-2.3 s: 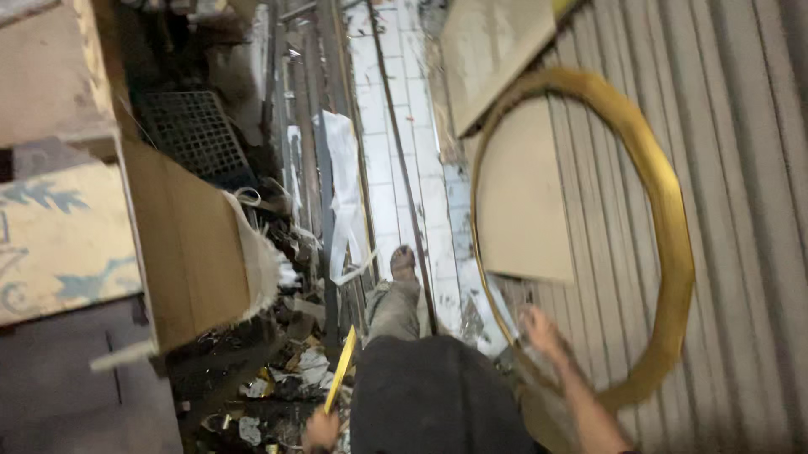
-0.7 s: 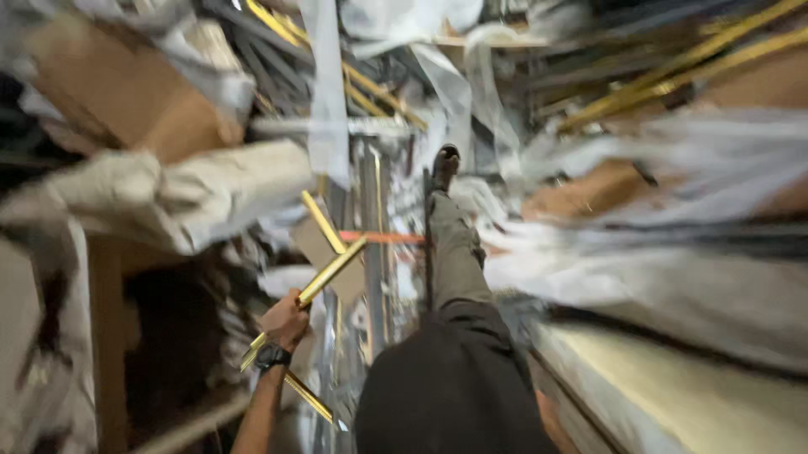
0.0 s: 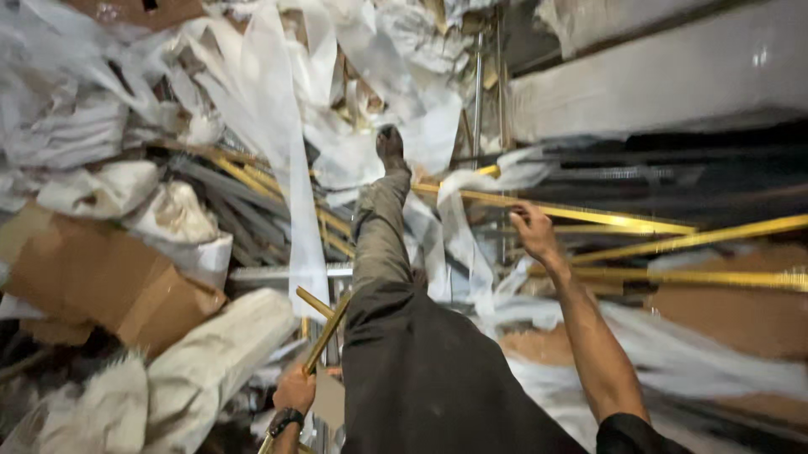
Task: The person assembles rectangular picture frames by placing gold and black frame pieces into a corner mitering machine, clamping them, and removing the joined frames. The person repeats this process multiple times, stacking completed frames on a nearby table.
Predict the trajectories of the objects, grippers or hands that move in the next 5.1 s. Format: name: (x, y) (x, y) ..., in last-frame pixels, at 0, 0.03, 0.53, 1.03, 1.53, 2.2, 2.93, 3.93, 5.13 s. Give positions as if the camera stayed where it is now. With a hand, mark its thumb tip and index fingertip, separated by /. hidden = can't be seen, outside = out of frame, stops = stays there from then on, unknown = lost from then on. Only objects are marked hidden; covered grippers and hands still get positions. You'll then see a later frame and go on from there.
gold picture frame: (323, 338) (324, 324) outside outside outside outside outside hidden hidden
left hand: (313, 368)/(306, 364) (316, 354)/(310, 346) outside outside outside outside outside unknown
right hand: (510, 215)/(511, 205) (505, 194)/(505, 184) outside outside outside outside outside unknown

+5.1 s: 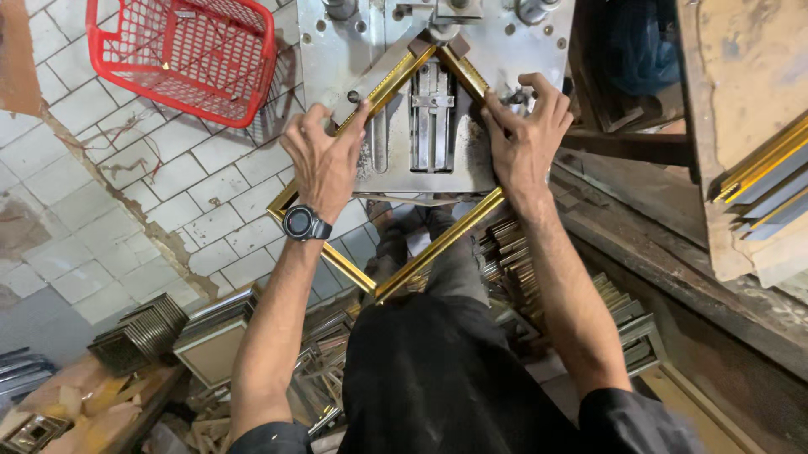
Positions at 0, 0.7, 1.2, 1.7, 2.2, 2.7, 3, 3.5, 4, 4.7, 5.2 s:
gold picture frame: (401, 174) (403, 164) (400, 176) (399, 166) (386, 186) (348, 218) (386, 222) (410, 199) (399, 169) stops
left hand: (360, 132)/(368, 104) (391, 94)/(387, 70) (394, 96)/(393, 73) (392, 94)/(392, 71) (326, 246)/(263, 244) (248, 281)/(256, 270) (415, 117)/(407, 102) (431, 89)/(416, 78) (393, 102)/(390, 73) (398, 91)/(392, 71) (394, 98)/(393, 77)
right hand: (487, 118)/(492, 98) (503, 122)/(481, 84) (480, 110)/(477, 80) (498, 117)/(477, 79) (485, 148)/(483, 119) (406, 175)/(420, 154) (398, 294)/(391, 293) (490, 151)/(481, 128) (492, 111)/(483, 88) (488, 104)/(485, 80) (487, 116)/(476, 83)

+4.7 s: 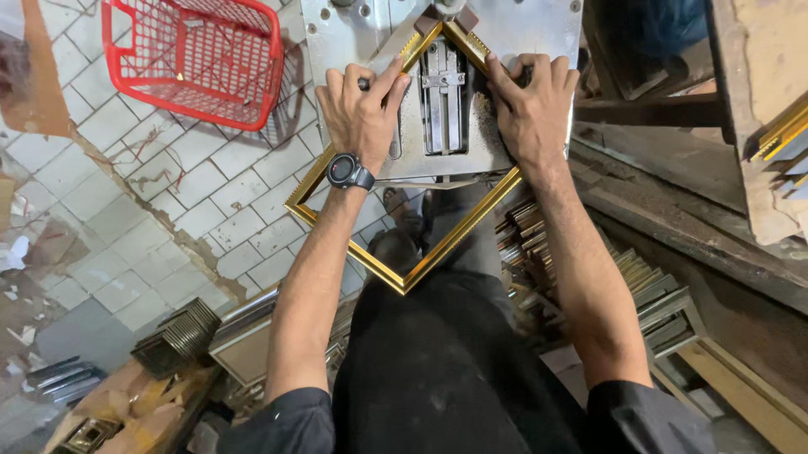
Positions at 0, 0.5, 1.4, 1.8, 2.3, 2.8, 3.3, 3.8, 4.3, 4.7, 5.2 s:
gold picture frame: (417, 158) (413, 163) (414, 230) outside hidden hidden hidden hidden hidden hidden hidden
pile of long gold and black strips: (783, 141) (783, 141) (783, 141) (783, 141) (783, 141) (783, 141) (783, 141) outside outside outside outside
left hand: (406, 80)/(398, 59) (403, 88)/(400, 66) (345, 214)/(307, 215) (374, 85)/(336, 63) (500, 51)/(492, 20) (486, 93)/(474, 65) (480, 85)/(465, 62) (482, 89)/(463, 72) (481, 85)/(467, 67) (482, 80)/(469, 61) (476, 85)/(465, 71)
right hand: (499, 85)/(494, 59) (499, 97)/(486, 64) (479, 281)/(474, 261) outside unknown

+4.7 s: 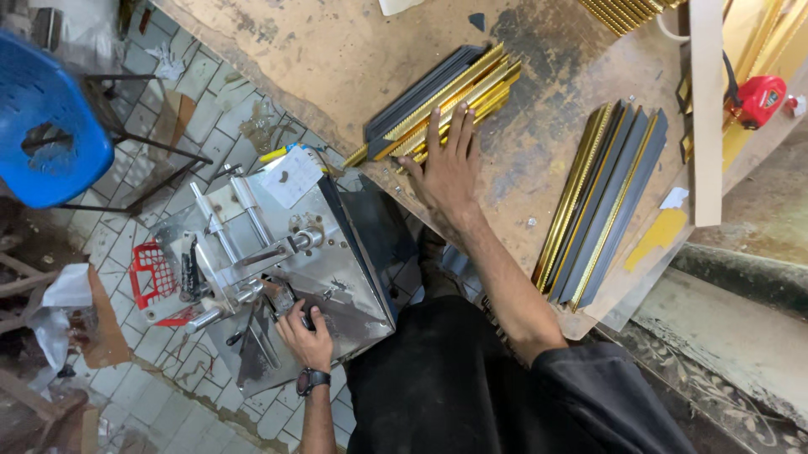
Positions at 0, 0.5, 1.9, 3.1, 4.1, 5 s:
pile of short gold and black strips: (439, 107) (414, 86) stops
pile of long gold and black strips: (600, 204) (608, 190) (596, 226) stops
long gold frame strip: hidden hidden (505, 155) (384, 308) (376, 279) (377, 289)
short gold frame strip: hidden hidden (433, 153) (285, 302) (282, 295) (284, 306)
left hand: (315, 306)/(301, 299) (314, 308)/(303, 303) (314, 316)/(302, 308) (260, 345)/(252, 332) (259, 329)/(248, 322) (259, 325)/(250, 316)
right hand: (399, 156)/(441, 106) (551, 181)/(609, 162) (440, 179)/(426, 165) (337, 333)/(329, 326) (328, 299)/(312, 292) (324, 299)/(304, 288)

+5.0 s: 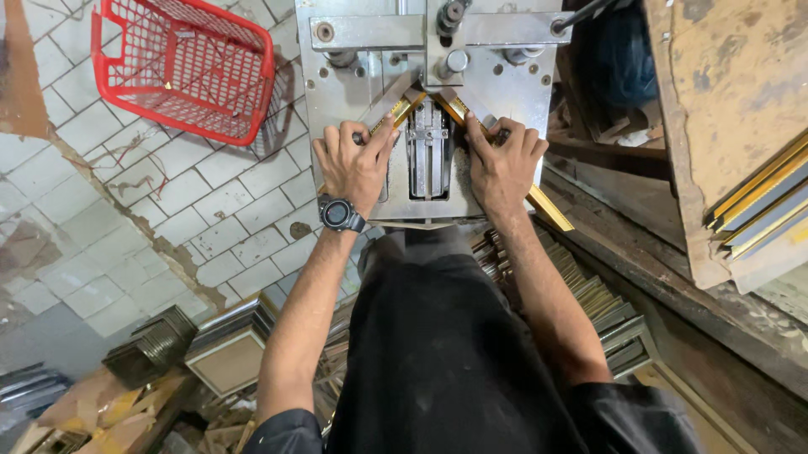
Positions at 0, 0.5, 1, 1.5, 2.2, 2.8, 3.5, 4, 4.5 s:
long gold frame strip: (508, 160) (487, 210) (804, 65) (799, 85) stops
short gold frame strip: (379, 132) (381, 209) outside outside outside hidden hidden hidden hidden
left hand: (394, 132)/(392, 114) (376, 231)/(370, 209) (459, 164)/(455, 144) (446, 151)/(446, 139) (454, 163)/(453, 151) (450, 170)/(450, 158) (475, 152)/(467, 135) (474, 146)/(468, 124) (456, 192)/(453, 181)
right hand: (479, 137)/(470, 110) (544, 274)/(538, 255) (774, 154)/outside (729, 107)/(740, 88) (469, 40)/(467, 16) (438, 87)/(441, 65) unknown

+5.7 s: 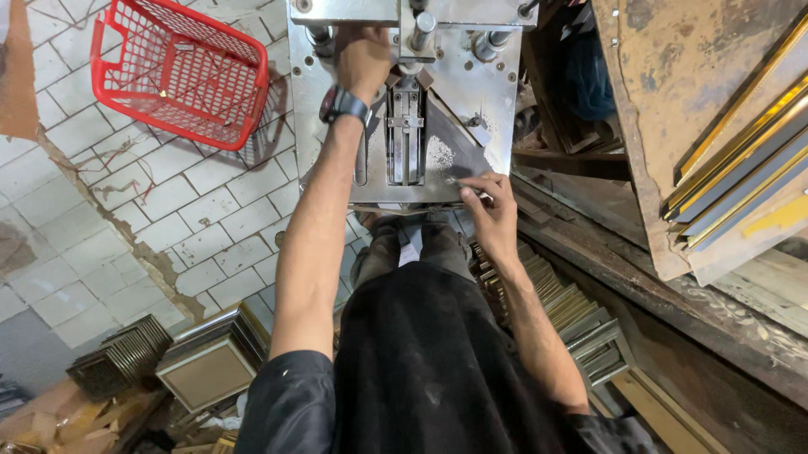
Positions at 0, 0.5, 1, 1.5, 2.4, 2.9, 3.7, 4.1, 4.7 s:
short gold frame strip: hidden hidden hidden hidden hidden hidden outside outside (412, 142)
long gold frame strip: hidden hidden hidden hidden hidden hidden (780, 172) (720, 203) hidden
small strip of metal V-nails: (454, 182) (413, 128) hidden hidden hidden hidden hidden hidden hidden
left hand: (384, 21)/(384, 61) (419, 176)/(398, 123) (410, 174)/(398, 141) (400, 171)/(397, 161) (402, 168)/(396, 163) (403, 169)/(399, 149) outside (677, 20)/(675, 3) (369, 183)/(378, 157)
right hand: (464, 192)/(463, 183) (419, 135)/(423, 122) (417, 133)/(422, 126) (411, 141)/(412, 123) (407, 134)/(412, 128) (405, 131)/(408, 108) (752, 193)/(769, 197) (744, 204)/(747, 214) (679, 201)/(698, 182)

